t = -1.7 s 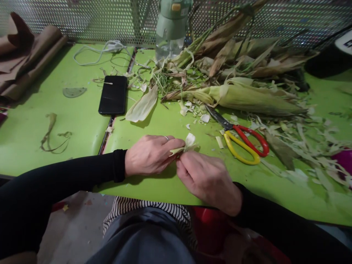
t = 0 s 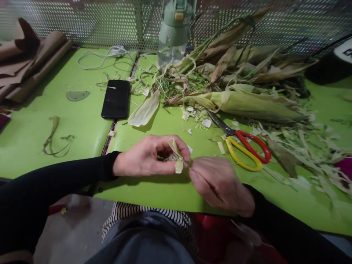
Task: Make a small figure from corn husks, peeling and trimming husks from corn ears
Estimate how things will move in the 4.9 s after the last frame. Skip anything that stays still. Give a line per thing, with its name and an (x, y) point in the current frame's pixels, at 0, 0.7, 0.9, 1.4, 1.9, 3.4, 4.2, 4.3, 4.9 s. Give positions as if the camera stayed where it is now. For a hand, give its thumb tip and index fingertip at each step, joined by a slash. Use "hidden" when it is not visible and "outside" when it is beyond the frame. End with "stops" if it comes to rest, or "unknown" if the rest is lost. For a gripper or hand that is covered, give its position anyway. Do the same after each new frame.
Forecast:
small corn husk figure: (178, 156) (185, 164) (184, 167) (185, 177) (183, 149) (189, 120) (188, 115) (187, 114) (189, 134)
left hand: (186, 168)/(185, 161) (190, 174)/(185, 158) (187, 178)/(186, 162) (185, 182)/(187, 173) (178, 152)/(186, 147) (182, 129)/(178, 119) (187, 123)/(180, 111) (189, 123)/(183, 109) (176, 142)/(178, 141)
right hand: (191, 167)/(204, 187) (193, 153)/(199, 170) (188, 154)/(201, 173) (188, 156)/(201, 177) (176, 163)/(184, 170) (190, 132)/(193, 136) (188, 118)/(188, 124) (187, 118)/(186, 124) (186, 144)/(188, 136)

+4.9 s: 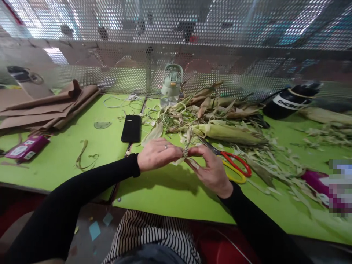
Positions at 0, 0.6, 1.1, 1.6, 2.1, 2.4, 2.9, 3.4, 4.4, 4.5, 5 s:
small corn husk figure: (186, 151) (187, 147) (182, 151) (185, 153) (182, 148) (183, 152) (188, 173) (192, 181) (184, 158) (184, 161) (181, 153)
left hand: (178, 156)/(179, 156) (186, 151)/(179, 150) (186, 156)/(180, 159) (184, 161)/(184, 161) (187, 155)/(183, 156) (193, 158)/(185, 159) (188, 176)/(192, 180) (188, 184)/(188, 186) (179, 162)/(183, 158) (178, 164)/(183, 159) (183, 154)/(182, 164)
right hand: (185, 158)/(185, 153) (186, 150)/(185, 154) (178, 154)/(179, 150) (187, 145)/(184, 151) (188, 152)/(187, 150) (187, 162)/(194, 175) (184, 158)/(186, 164) (184, 157)/(191, 168) (186, 167)/(188, 178) (185, 169)/(189, 183) (196, 150)/(192, 148)

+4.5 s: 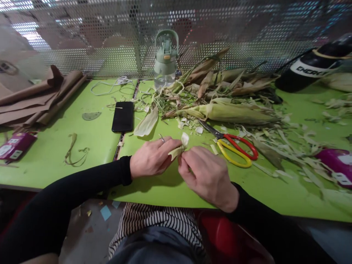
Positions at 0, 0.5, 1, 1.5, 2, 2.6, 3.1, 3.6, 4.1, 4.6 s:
small corn husk figure: (180, 148) (176, 142) (182, 155) (173, 134) (153, 136) (156, 155) (161, 160) (170, 156) (181, 164) (184, 162)
broad pale husk leaf: (147, 123) (147, 123) (147, 123) (147, 123) (147, 123) (147, 123) (141, 126) (203, 80) (346, 73) hidden
left hand: (174, 152)/(180, 146) (179, 140)/(179, 152) (185, 158)/(184, 164) (174, 127)/(175, 128) (164, 132)/(160, 129) (166, 153)/(169, 152) (171, 164)/(174, 161) (174, 152)/(179, 145) (175, 158)/(175, 154) (176, 160)/(175, 156)
right hand: (182, 157)/(187, 173) (193, 136)/(190, 133) (183, 138)/(186, 146) (189, 135)/(187, 135) (221, 106)/(222, 108) (173, 81)/(175, 78) (154, 128)/(150, 123) (218, 68)/(216, 73) (333, 87)/(315, 88) (264, 116)/(268, 100)

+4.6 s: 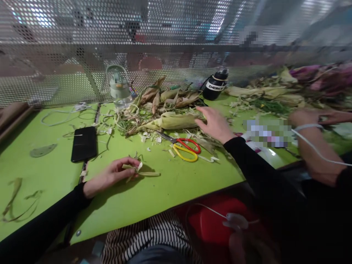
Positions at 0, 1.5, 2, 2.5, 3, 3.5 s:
small corn husk figure: (139, 170) (141, 181) stops
corn ear with green husks: (177, 121) (177, 129) (184, 110) (191, 112) (193, 112) (194, 111)
left hand: (139, 170)/(140, 167) (153, 114)/(153, 115) (145, 106)/(146, 106) (165, 139)/(172, 135) (168, 120)/(164, 120) (164, 120)/(163, 114)
right hand: (195, 120)/(194, 109) (166, 144)/(161, 147) (169, 130)/(167, 129) (179, 121)/(174, 122) (181, 122)/(174, 119) unknown

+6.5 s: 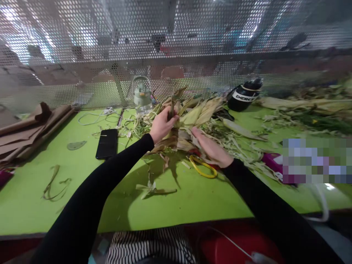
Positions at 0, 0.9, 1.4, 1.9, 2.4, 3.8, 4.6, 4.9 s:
corn ear with green husks: (198, 116) (190, 127) (187, 127) (185, 125) (173, 123) (158, 114) stops
narrow greenish husk strip: hidden hidden hidden hidden hidden (134, 163) (154, 148) (182, 146)
left hand: (176, 117)/(175, 116) (168, 153)/(170, 149) (166, 151)/(170, 147) (166, 152)/(171, 141) (160, 142)/(162, 134) (156, 148)/(155, 151) (160, 147)/(156, 148) (165, 130)/(172, 120)
right hand: (191, 131)/(190, 135) (197, 131)/(197, 138) (189, 135)/(191, 144) (183, 127)/(183, 135) (190, 122)/(184, 141) (170, 131)/(176, 138) (180, 127)/(186, 135) (183, 124)/(197, 127)

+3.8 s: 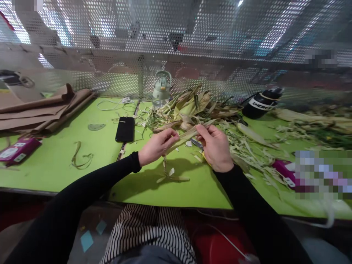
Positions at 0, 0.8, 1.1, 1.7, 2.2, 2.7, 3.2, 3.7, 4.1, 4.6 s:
narrow greenish husk strip: (185, 136) (188, 131) (205, 137) (200, 137) stops
left hand: (179, 137)/(176, 140) (179, 138)/(174, 140) (182, 124)/(190, 116) (171, 128)/(173, 125) (171, 130)/(175, 128) (172, 131)/(175, 130) (172, 129)/(176, 127) (168, 126)/(175, 117) (172, 128)/(177, 127) (176, 133)/(179, 133)
right hand: (196, 123)/(198, 131) (202, 122)/(204, 131) (200, 121)/(214, 126) (187, 124)/(190, 124) (186, 119)/(191, 125) (185, 113)/(187, 118) (182, 125)/(182, 126) (183, 121)/(185, 120) (186, 120)/(190, 115) (191, 119)/(197, 116)

